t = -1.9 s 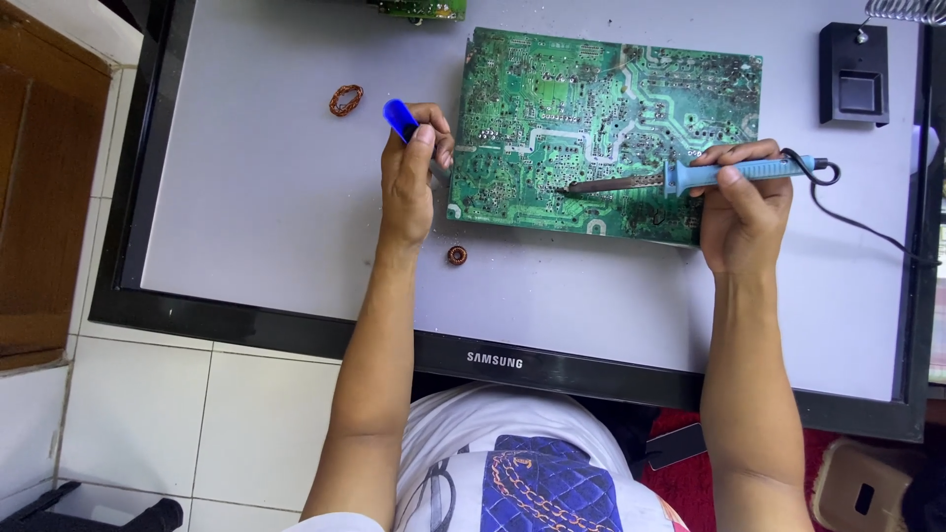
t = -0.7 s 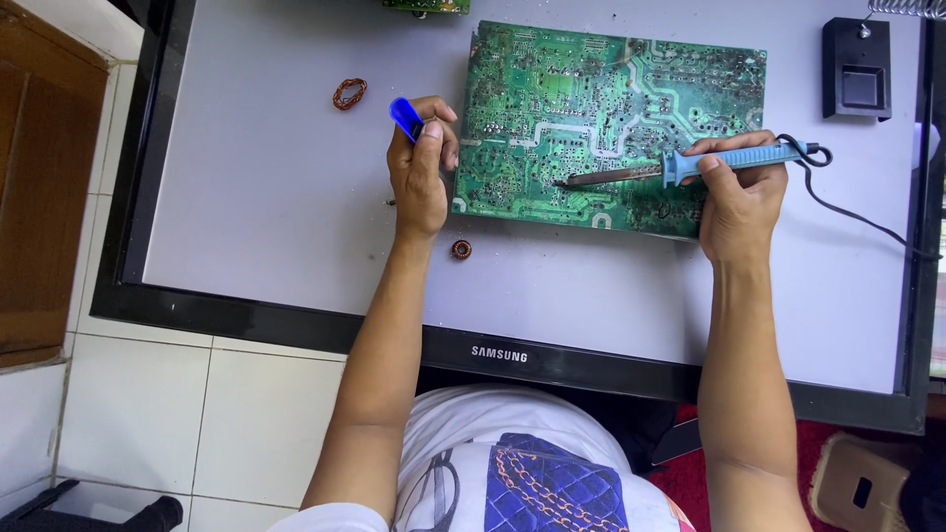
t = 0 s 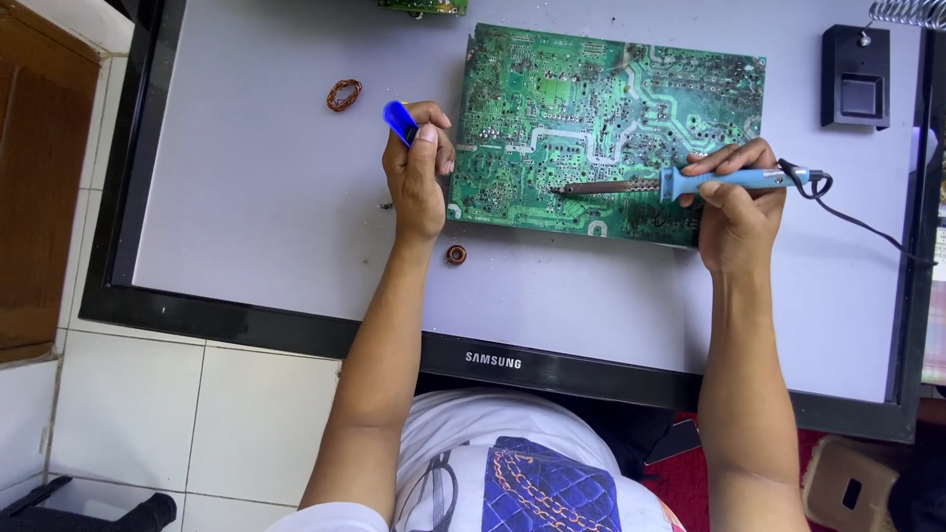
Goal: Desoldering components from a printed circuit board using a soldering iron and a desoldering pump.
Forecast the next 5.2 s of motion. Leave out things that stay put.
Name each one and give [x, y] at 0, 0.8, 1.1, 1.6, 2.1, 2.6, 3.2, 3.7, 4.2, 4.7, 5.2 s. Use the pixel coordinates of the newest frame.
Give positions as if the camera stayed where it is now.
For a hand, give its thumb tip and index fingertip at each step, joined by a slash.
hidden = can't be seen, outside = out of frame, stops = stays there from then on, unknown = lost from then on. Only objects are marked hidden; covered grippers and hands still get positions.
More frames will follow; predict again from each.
light blue soldering iron: [680, 183] [683, 193] [682, 182] [688, 183] [684, 195] [676, 195] [667, 182] [659, 170] [674, 183] [674, 203] [669, 195]
right hand: [703, 190]/[723, 172] [721, 219]/[725, 195] [707, 173]/[723, 169] [719, 166]/[732, 168] [721, 168]/[738, 188] [717, 165]/[724, 189] [708, 146]/[715, 173] [699, 130]/[708, 153] [715, 148]/[708, 177] [699, 185]/[714, 189] [688, 189]/[707, 185]

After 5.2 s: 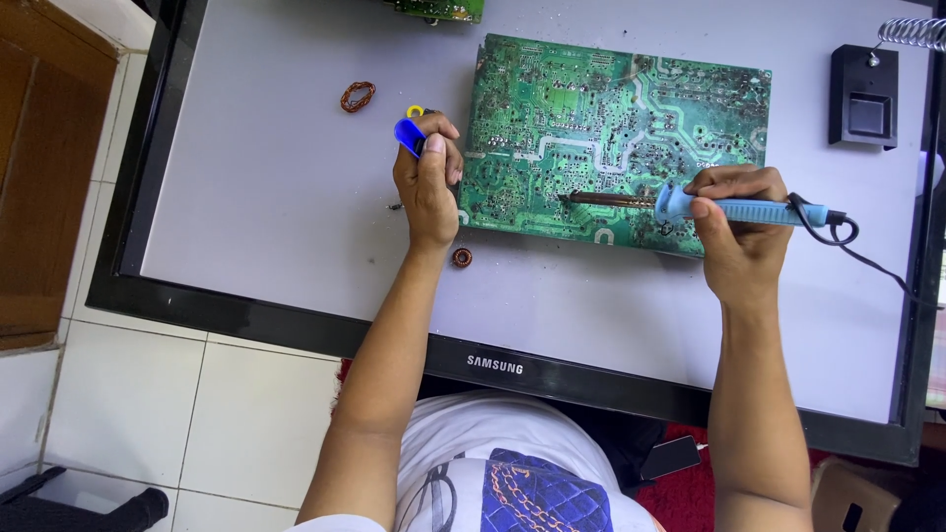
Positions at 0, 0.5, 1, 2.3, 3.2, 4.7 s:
light blue soldering iron: [678, 205] [679, 193] [672, 212] [765, 190] [697, 194] [662, 211]
blue desoldering pump: [421, 151] [430, 160] [471, 134] [568, 147] [441, 150] [446, 150]
left hand: [434, 138]/[455, 142] [443, 147]/[463, 149] [483, 115]/[507, 114] [599, 145]/[603, 127] [429, 122]/[454, 165] [466, 138]/[476, 164]
right hand: [698, 200]/[716, 196] [698, 171]/[721, 180] [685, 200]/[706, 199] [808, 161]/[824, 178] [724, 173]/[743, 179] [671, 205]/[696, 197]

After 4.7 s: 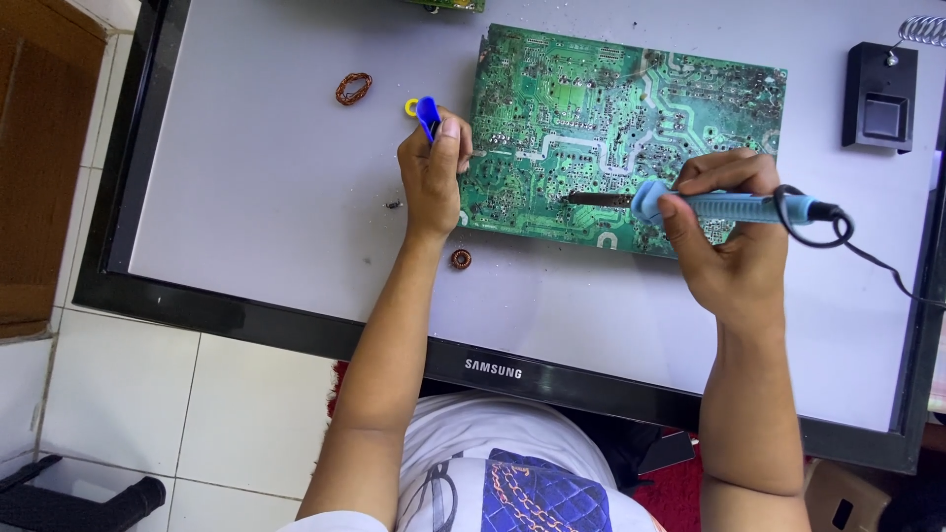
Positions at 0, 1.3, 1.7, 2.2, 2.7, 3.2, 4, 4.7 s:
light blue soldering iron: [658, 204] [726, 191] [740, 189] [728, 181] [690, 179] [692, 180] [678, 183] [676, 196]
blue desoldering pump: [435, 136] [565, 121] [587, 129] [378, 114] [405, 139] [415, 137] stops
left hand: [455, 124]/[467, 152] [590, 120]/[610, 129] [642, 173]/[619, 111] [415, 94]/[403, 82] [386, 126]/[429, 155] [401, 114]/[436, 160] [432, 124]/[455, 132] [429, 126]/[453, 131]
right hand: [667, 197]/[694, 190] [756, 162]/[772, 170] [777, 156]/[793, 166] [763, 151]/[773, 160] [724, 154]/[732, 155] [723, 157]/[741, 158] [699, 171]/[712, 168] [696, 189]/[710, 180]

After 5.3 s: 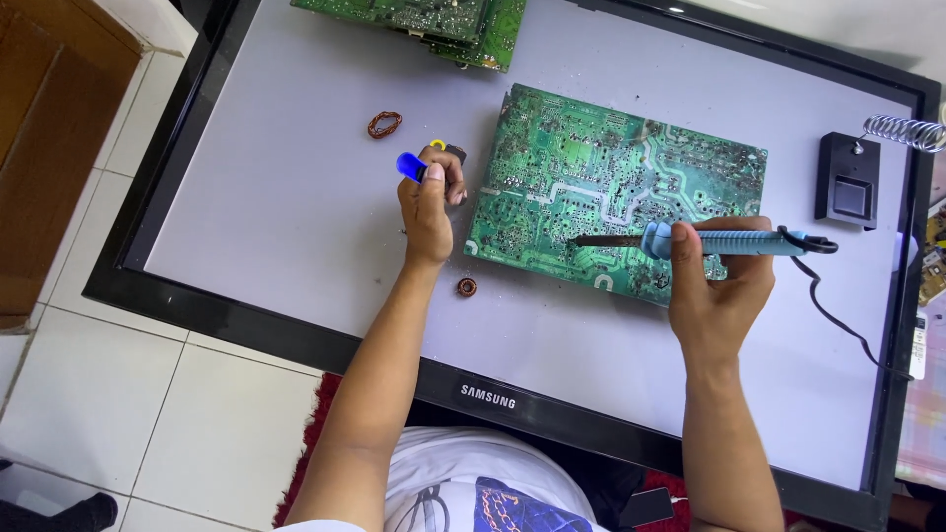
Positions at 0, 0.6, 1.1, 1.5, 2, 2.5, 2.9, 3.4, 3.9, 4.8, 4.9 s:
light blue soldering iron: [665, 241] [677, 243] [655, 251] [662, 241] [681, 229] [674, 231] [698, 234] [735, 227] [687, 227] [679, 237] [679, 234]
blue desoldering pump: [424, 176] [427, 179] [422, 178] [432, 176] [417, 168] [528, 154] [567, 162] [578, 176] [406, 156] [429, 167] [434, 167]
left hand: [437, 166]/[458, 184] [441, 169]/[460, 186] [433, 168]/[456, 181] [447, 168]/[461, 181] [424, 155]/[444, 163] [546, 145]/[566, 158] [585, 161]/[600, 173] [611, 178]/[610, 164] [422, 142]/[435, 151] [414, 140]/[451, 184] [426, 140]/[466, 177]
right hand: [681, 223]/[699, 233] [709, 220]/[718, 238] [674, 234]/[685, 240] [682, 221]/[695, 231] [707, 205]/[717, 218] [697, 211]/[708, 222] [727, 213]/[736, 224] [776, 204]/[775, 219] [718, 205]/[725, 218] [709, 219]/[713, 226] [709, 217]/[713, 225]

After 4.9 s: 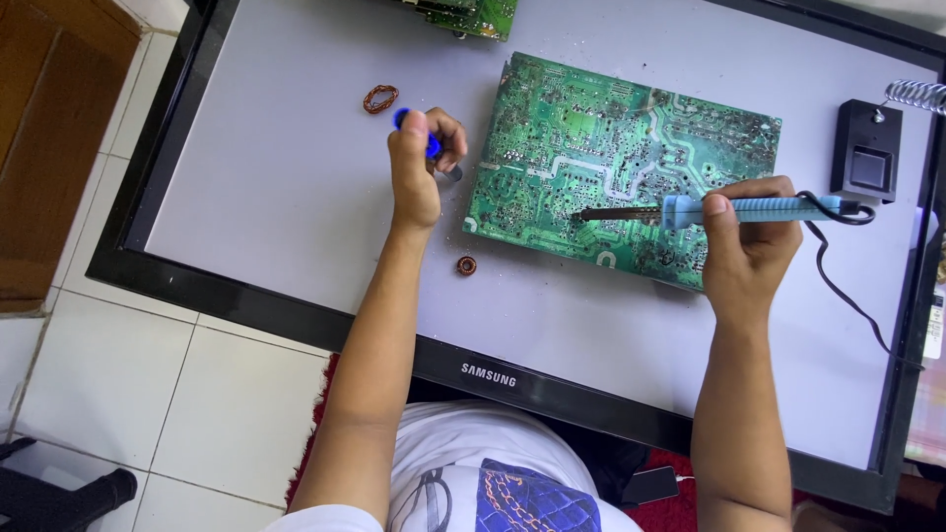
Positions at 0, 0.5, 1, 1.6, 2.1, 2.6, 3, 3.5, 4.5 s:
light blue soldering iron: [684, 211] [696, 210] [687, 211] [665, 232] [675, 222] [679, 193] [674, 220] [708, 224] [695, 210]
blue desoldering pump: [429, 145] [420, 138] [412, 138] [414, 139] [417, 138] [421, 138] [409, 133] [556, 150] [417, 131]
left hand: [419, 116]/[463, 155] [437, 122]/[466, 110] [430, 127]/[453, 141] [432, 129]/[454, 144] [436, 127]/[454, 142] [437, 127]/[458, 131] [426, 118]/[447, 120] [584, 145]/[610, 150] [440, 113]/[450, 114]
right hand: [716, 192]/[721, 201] [728, 195]/[730, 195] [714, 199]/[718, 196] [675, 245]/[680, 228] [691, 235]/[686, 222] [695, 196]/[695, 180] [685, 232]/[684, 213] [730, 229]/[731, 211] [716, 209]/[713, 197]

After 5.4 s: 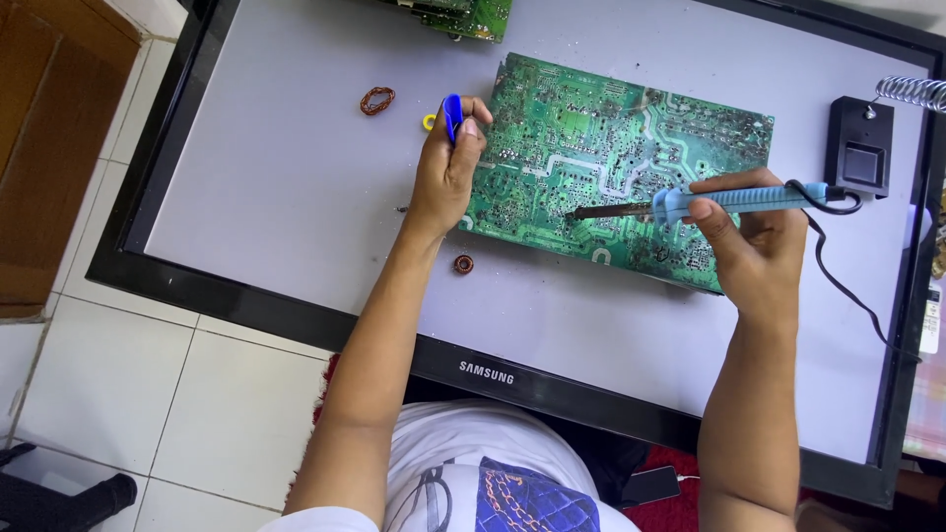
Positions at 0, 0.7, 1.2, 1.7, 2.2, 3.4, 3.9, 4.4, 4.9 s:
light blue soldering iron: [676, 205] [681, 194] [694, 197] [711, 196] [724, 193] [690, 194] [692, 187] [697, 179] [686, 183]
blue desoldering pump: [455, 133] [437, 134] [555, 155] [575, 154] [484, 136] [431, 139] stops
left hand: [472, 122]/[490, 125] [452, 121]/[468, 134] [584, 145]/[603, 137] [611, 156]/[609, 132] [526, 119]/[515, 85] [429, 120]/[455, 137] [440, 132]/[462, 131] [446, 134]/[462, 152] [438, 135]/[456, 150]
right hand: [693, 201]/[695, 193] [699, 182]/[701, 179] [717, 184]/[714, 184] [739, 181]/[733, 185] [753, 179]/[748, 182] [718, 177]/[718, 174] [724, 167]/[730, 157] [740, 163]/[741, 162] [716, 176]/[731, 168]

